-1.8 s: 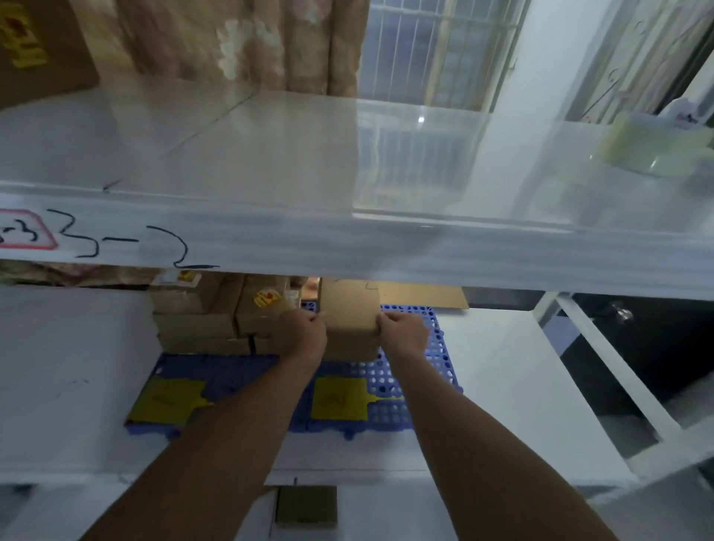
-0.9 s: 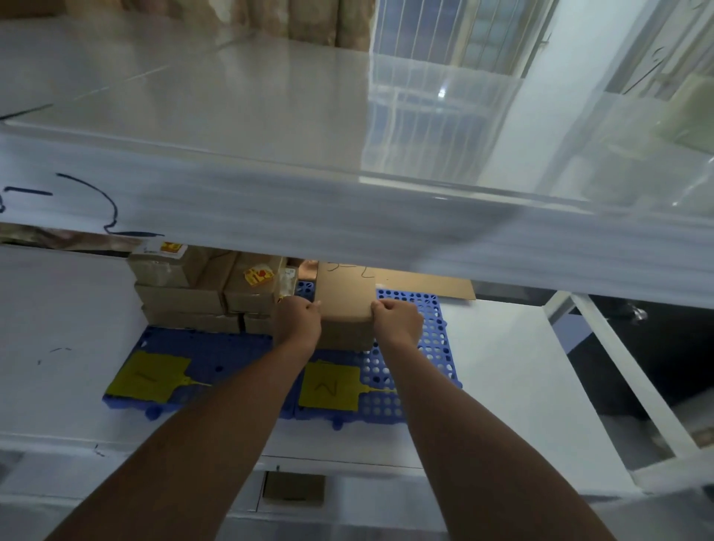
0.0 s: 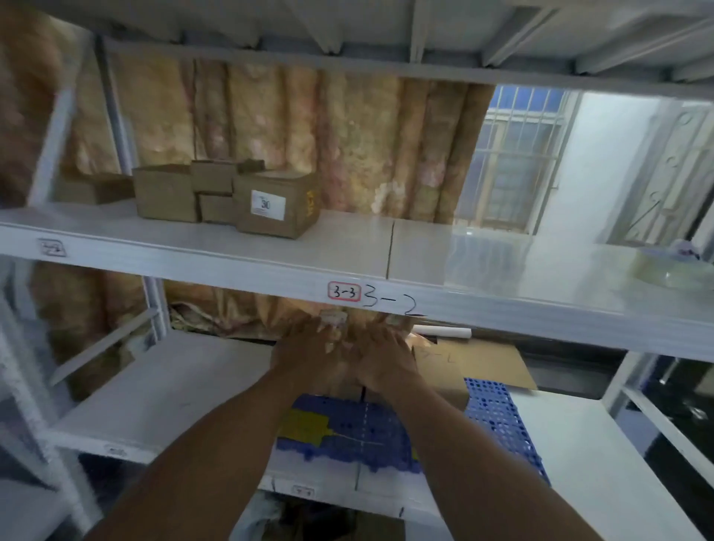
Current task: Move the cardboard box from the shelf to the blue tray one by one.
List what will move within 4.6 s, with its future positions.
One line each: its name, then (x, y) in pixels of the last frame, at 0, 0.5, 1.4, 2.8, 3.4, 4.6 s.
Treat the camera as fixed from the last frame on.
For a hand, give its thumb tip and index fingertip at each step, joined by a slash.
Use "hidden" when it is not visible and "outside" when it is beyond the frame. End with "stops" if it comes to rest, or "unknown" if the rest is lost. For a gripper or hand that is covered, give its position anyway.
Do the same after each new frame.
cardboard box marked 2-2: (167, 192) (167, 192) (167, 192) (127, 188) (108, 163) (220, 211)
left hand: (346, 340)/(334, 323) (73, 306)/(72, 284) outside/(36, 177) (97, 146)/(122, 178) (82, 157)/(79, 162) (139, 215)/(168, 208)
right hand: (349, 346)/(358, 323) (75, 308)/(121, 284) (27, 168)/(58, 158) (83, 143)/(127, 160) (127, 150)/(151, 165) (201, 227)/(235, 225)

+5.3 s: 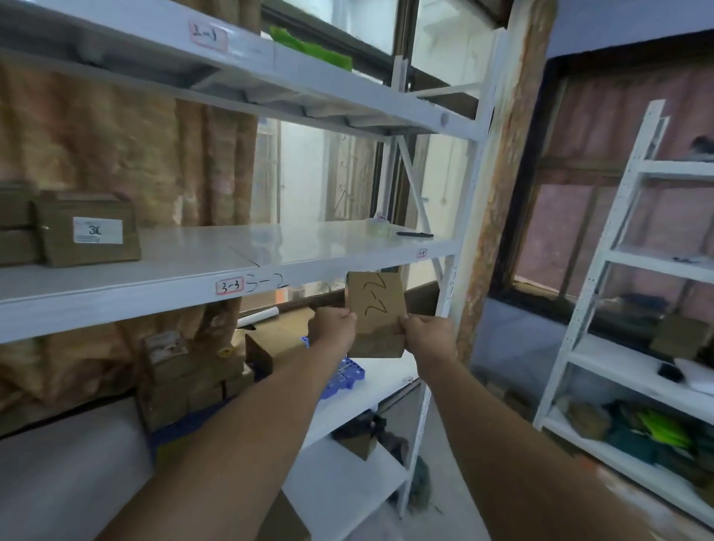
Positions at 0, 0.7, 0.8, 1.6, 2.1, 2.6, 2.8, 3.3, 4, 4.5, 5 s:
cardboard box marked 2-2: (376, 313) (362, 317) (355, 312) (323, 327) (312, 340) (309, 341) (308, 342) stops
left hand: (352, 315)/(362, 318) (344, 317)/(351, 322) (340, 312)/(346, 316) (313, 326)/(314, 329) (313, 343)/(314, 342) (312, 342)/(312, 340) (313, 341)/(312, 341) (307, 331)/(291, 332) (125, 373)/(91, 376) outside outside
right hand: (403, 318)/(399, 319) (381, 316)/(379, 320) (374, 312)/(373, 317) (331, 317)/(332, 324) (324, 332)/(323, 335) (320, 332)/(319, 336) (321, 332)/(319, 336) (311, 321)/(310, 320) (139, 367)/(137, 382) outside outside

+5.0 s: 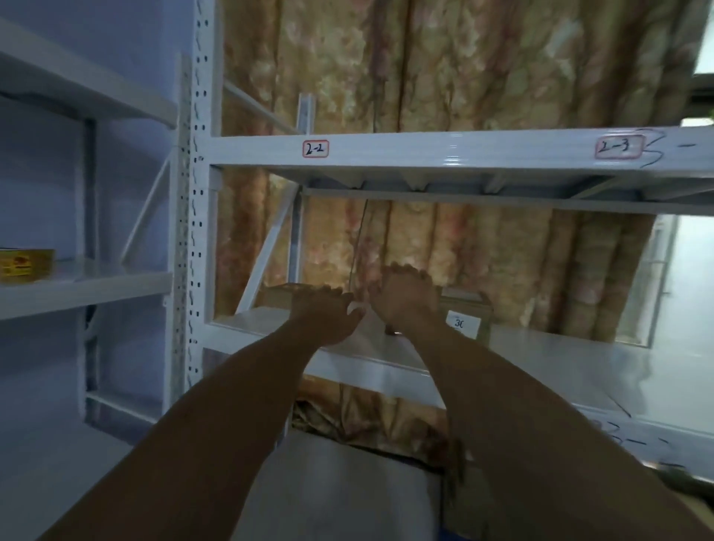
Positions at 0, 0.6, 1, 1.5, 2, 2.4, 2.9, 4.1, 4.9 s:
cardboard box with white 4-4 label: (465, 317) (476, 325) (474, 317) (519, 294) outside outside outside outside outside
left hand: (364, 307)/(349, 300) (458, 295)/(447, 295) (446, 287)/(439, 289) (478, 306)/(477, 302) (638, 336)/(629, 323) outside outside outside outside
right hand: (373, 281)/(384, 274) (483, 296)/(493, 308) (484, 298)/(493, 315) (529, 308)/(523, 321) outside outside unknown

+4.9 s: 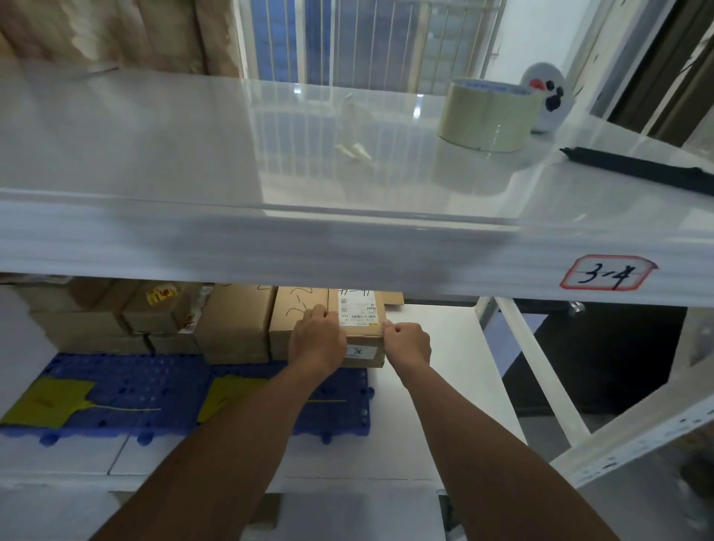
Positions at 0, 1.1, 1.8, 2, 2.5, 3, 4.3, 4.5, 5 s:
left hand: (337, 321)/(334, 319) (257, 317)/(245, 322) outside unknown
right hand: (390, 319)/(385, 339) (305, 307)/(320, 307) outside unknown

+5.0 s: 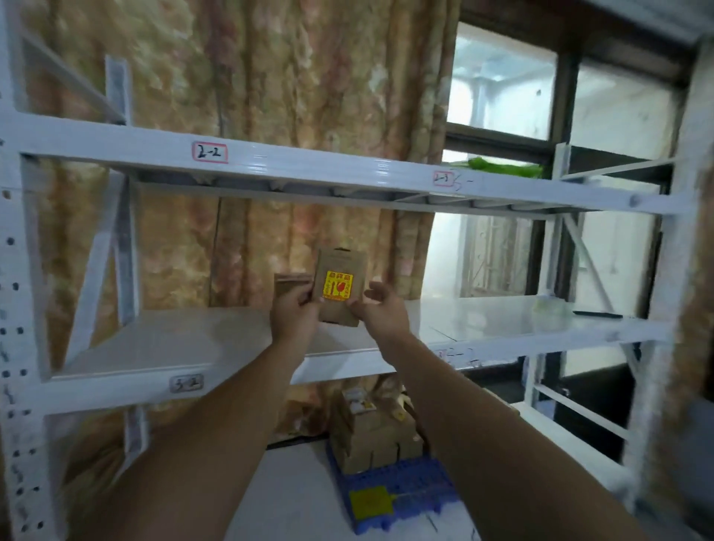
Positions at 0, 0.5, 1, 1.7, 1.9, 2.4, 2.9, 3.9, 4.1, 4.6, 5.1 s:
small box with yellow fragile sticker: (339, 287) (507, 322) (578, 378) (485, 396) (461, 397) (439, 412) (440, 410) hidden hidden hidden hidden
left hand: (321, 299)/(325, 289) (494, 292)/(489, 318) (568, 386)/(558, 378) (479, 406)/(478, 407) (455, 401)/(455, 402) (434, 403)/(428, 406) (431, 400)/(436, 409) outside outside outside outside
right hand: (345, 299)/(361, 286) (550, 348)/(544, 322) (610, 375)/(616, 379) (503, 395)/(499, 396) (484, 391)/(479, 393) (457, 400)/(452, 403) (457, 394)/(459, 406) outside/(121, 525) outside outside outside

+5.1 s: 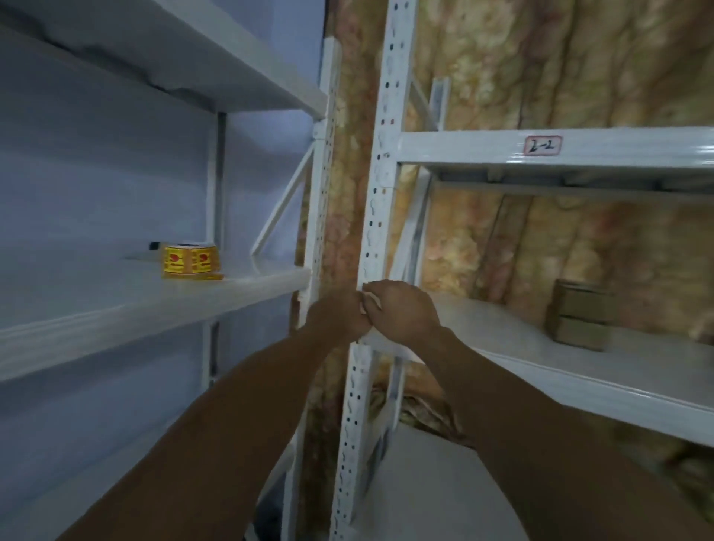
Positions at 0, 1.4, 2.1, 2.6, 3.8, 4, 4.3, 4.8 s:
small taped box marked 4-2: (582, 301) (589, 302) (679, 289) outside outside outside outside outside
left hand: (365, 313)/(360, 323) (588, 287)/(566, 287) (664, 317)/(662, 306) outside outside outside outside outside
right hand: (367, 296)/(365, 299) (613, 289)/(617, 301) (705, 314)/(692, 312) outside outside outside outside outside

